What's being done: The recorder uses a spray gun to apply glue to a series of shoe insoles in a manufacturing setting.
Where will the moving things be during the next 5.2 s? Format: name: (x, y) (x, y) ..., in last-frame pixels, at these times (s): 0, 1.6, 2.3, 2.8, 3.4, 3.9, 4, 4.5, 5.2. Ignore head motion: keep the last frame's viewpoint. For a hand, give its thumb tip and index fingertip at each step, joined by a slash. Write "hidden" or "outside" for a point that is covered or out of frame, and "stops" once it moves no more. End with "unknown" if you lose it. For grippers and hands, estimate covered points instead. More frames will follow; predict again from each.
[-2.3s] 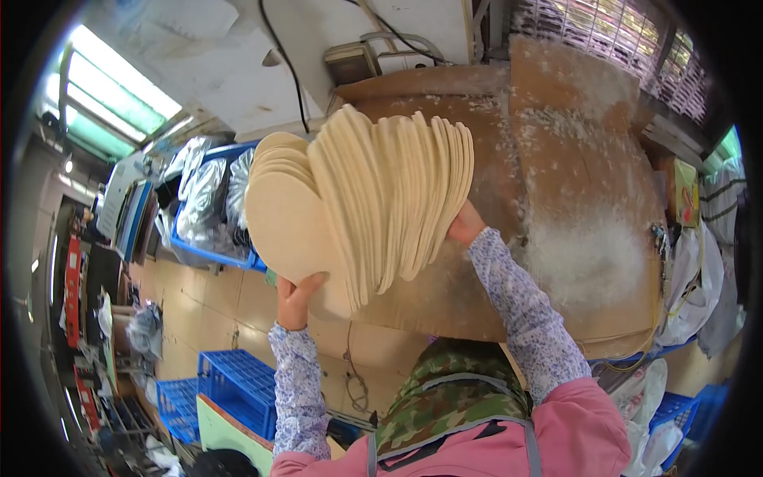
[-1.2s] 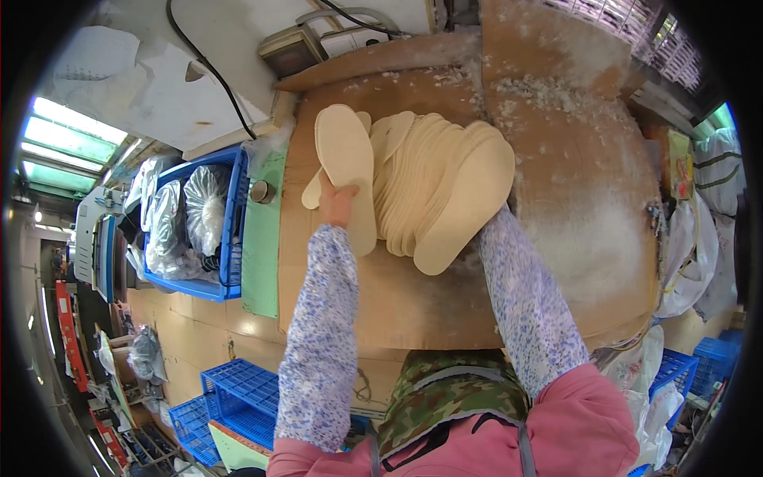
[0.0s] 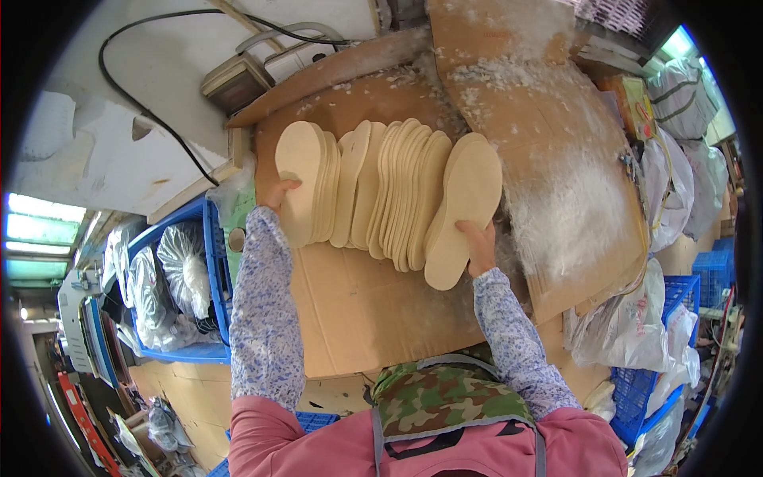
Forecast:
small stack of beige insoles: (306, 181) (271, 173) (307, 156) (300, 163) stops
beige insole: (465, 209) (444, 152) (477, 315) (528, 281) (566, 244) stops
metal glue spray gun: hidden hidden hidden (633, 170) (633, 170) (635, 163) (651, 165) (634, 282) (595, 303)
left hand: (299, 182)/(305, 179) (236, 195)/(245, 180) (335, 197)/(353, 157) (485, 286)/(488, 271) (529, 279)/(527, 256) (528, 282)/(519, 268) (526, 283)/(518, 270) (533, 286)/(532, 265) (536, 286)/(534, 259)
right hand: (459, 223)/(467, 205) (471, 164)/(463, 156) (508, 313)/(497, 300) (580, 269)/(571, 250) (631, 200)/(628, 202) (641, 188)/(644, 183) (655, 197)/(655, 191) (634, 309)/(628, 293) (596, 323)/(594, 303)

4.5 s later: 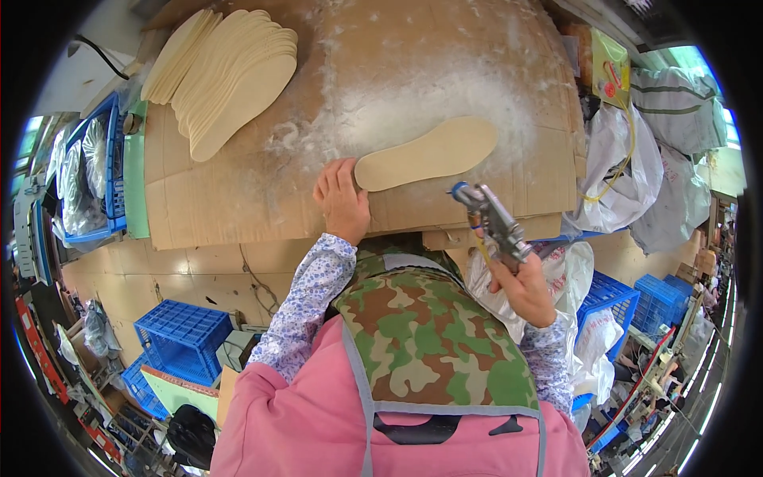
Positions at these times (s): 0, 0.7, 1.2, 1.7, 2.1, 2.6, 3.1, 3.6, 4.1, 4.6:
metal glue spray gun: (491, 221) (404, 223) (416, 216) (477, 191) (518, 176) (492, 207) (486, 203) (472, 192) (399, 221) (504, 200)
left hand: (359, 190)/(352, 161) (369, 194)/(358, 156) (368, 193)/(353, 155) (364, 196)/(355, 160) (359, 197)/(353, 162) (359, 194)/(352, 161) (356, 195)/(350, 161) (355, 194)/(348, 157) (334, 191)/(332, 151) (351, 184)/(353, 159)
right hand: (492, 265)/(488, 238) (414, 257)/(419, 229) (423, 253)/(429, 229) (476, 222)/(484, 207) (510, 203)/(518, 192) (488, 232)/(495, 219) (477, 234)/(486, 222) (467, 221)/(473, 210) (410, 253)/(414, 231) (496, 229)/(500, 217)

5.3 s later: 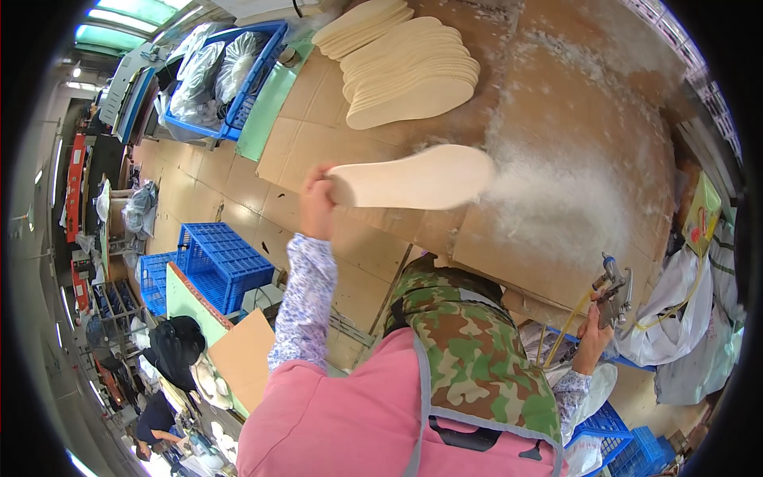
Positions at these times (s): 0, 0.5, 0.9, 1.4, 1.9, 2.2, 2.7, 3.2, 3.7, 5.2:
beige insole: (411, 181) (346, 167) stops
beige insole: hidden hidden (419, 101) (494, 92) (558, 232) (556, 230) stops
metal glue spray gun: (613, 292) (583, 286) (581, 309) (585, 317) (584, 329) (537, 290) (538, 277) (585, 277) (609, 286) (609, 282)
left hand: (331, 184)/(338, 168) (329, 134)/(324, 123) (358, 127)/(351, 113) (430, 79)/(432, 62) (502, 218)/(506, 207) (479, 224)/(484, 204) (482, 227)/(487, 207) (482, 225)/(491, 209) (483, 226)/(491, 210) (494, 220)/(502, 207)
right hand: (597, 305)/(601, 293) (563, 302)/(566, 293) (558, 321)/(563, 312) (564, 331)/(570, 321) (562, 347)/(568, 336) (530, 320)/(546, 296) (533, 301)/(543, 286) (574, 298)/(583, 288) (595, 301)/(604, 296) (592, 298)/(598, 294)

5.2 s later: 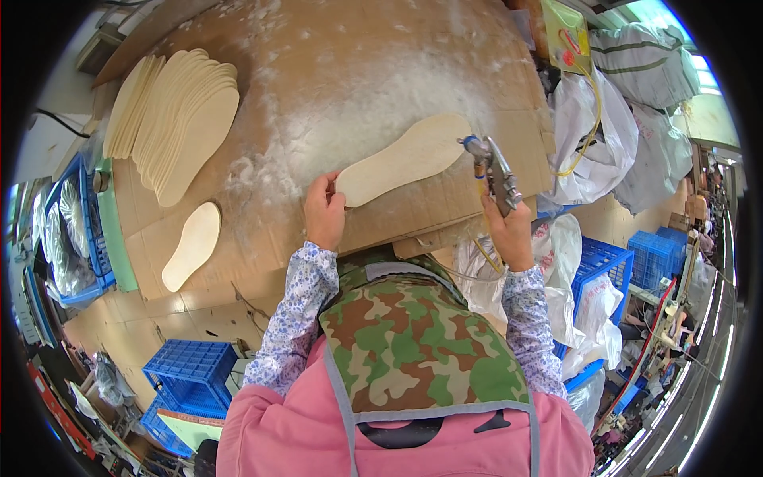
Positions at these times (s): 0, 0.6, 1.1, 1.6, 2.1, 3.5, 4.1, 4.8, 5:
beige insole: (403, 161) (378, 171) (206, 266) (171, 237) stops
beige insole: hidden hidden hidden hidden hidden hidden (191, 90) (389, 163) (382, 166)
metal glue spray gun: (494, 171) (512, 184) (467, 182) (449, 184) (456, 202) (446, 209) (472, 218) (463, 231) (395, 232)
left hand: (336, 194)/(336, 175) (321, 204)/(324, 182) (180, 308)/(173, 289) (167, 247)/(144, 234) (187, 160)/(154, 145) (150, 200)/(148, 190) (162, 132)/(157, 126) (320, 197)/(316, 183) (315, 203)/(305, 187)
right hand: (484, 198)/(490, 189) (502, 211)/(503, 198) (457, 213)/(460, 190) (440, 215)/(441, 199) (443, 228)/(444, 214) (434, 236)/(432, 230) (457, 244)/(458, 232) (458, 262)/(458, 245) (408, 262)/(406, 234)

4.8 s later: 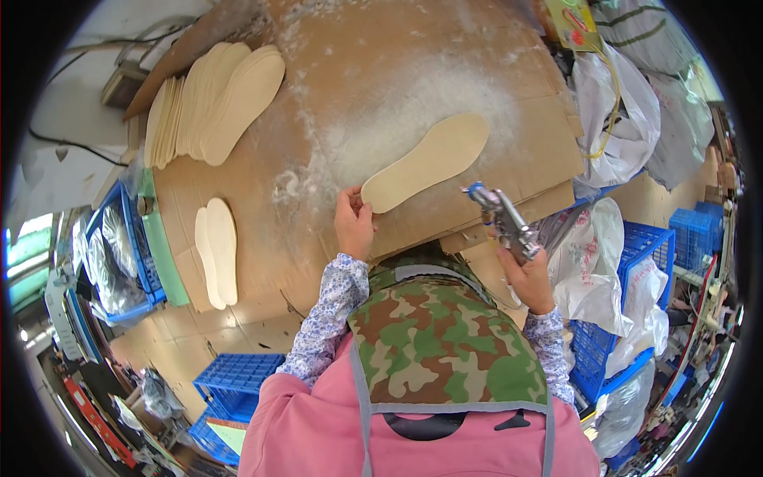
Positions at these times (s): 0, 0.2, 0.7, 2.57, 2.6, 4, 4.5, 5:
beige insole: (426, 163) (234, 254) stops
beige insole: hidden hidden hidden hidden hidden (243, 105) (243, 96) (424, 160)
metal glue spray gun: (503, 221) (439, 228) (434, 213) (441, 228) (452, 220) (472, 196) (508, 215) (489, 227)
left hand: (365, 202)/(360, 190) (361, 209)/(350, 195) (365, 213)/(357, 196) (362, 220)/(355, 200) (362, 218)/(356, 198) (223, 183)/(211, 176) (217, 129)/(214, 121) (366, 196)/(361, 188)
right hand: (501, 252)/(499, 235) (453, 255)/(449, 228) (449, 240)/(446, 217) (454, 263)/(446, 239) (462, 254)/(457, 231) (470, 227)/(467, 212) (501, 242)/(503, 225) (490, 253)/(492, 231)

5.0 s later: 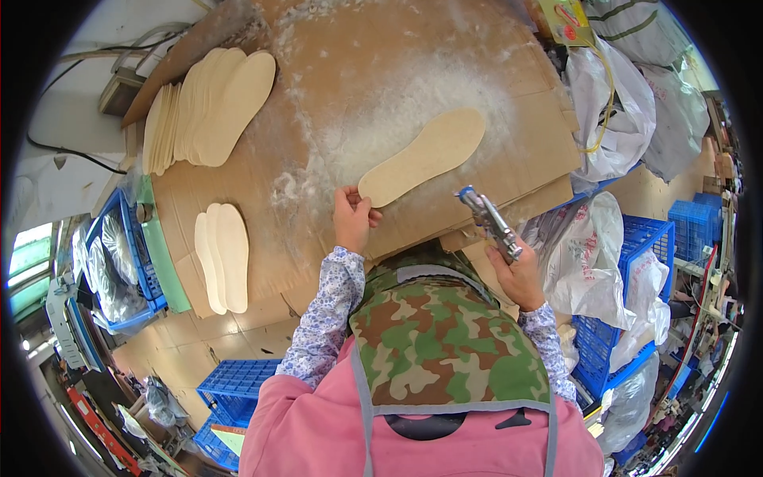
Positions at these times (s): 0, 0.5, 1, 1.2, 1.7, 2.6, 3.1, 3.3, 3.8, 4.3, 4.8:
beige insole: (422, 159) (420, 158) (420, 158) (420, 158) (420, 158) (420, 158) (393, 167) (281, 209) (249, 252) hidden hidden
metal glue spray gun: (489, 223) (415, 223) (464, 176) (490, 159) (492, 183) (458, 210) (530, 168) (509, 172) (454, 172) (493, 205) (478, 223)
left hand: (365, 196)/(359, 188) (363, 210)/(353, 195) (364, 211)/(360, 193) (363, 212)/(356, 192) (361, 210)/(357, 189) (362, 207)/(353, 188) (336, 203)/(329, 179) (254, 272)/(238, 251) (245, 309)/(226, 307) (222, 157)/(210, 158) (211, 161)/(199, 162)
right hand: (490, 250)/(491, 228) (430, 245)/(428, 224) (475, 202)/(474, 183) (495, 184)/(497, 170) (498, 207)/(501, 193) (466, 235)/(467, 215) (520, 196)/(519, 183) (503, 200)/(503, 178) (454, 200)/(452, 184) (484, 231)/(481, 216) (482, 251)/(484, 230)

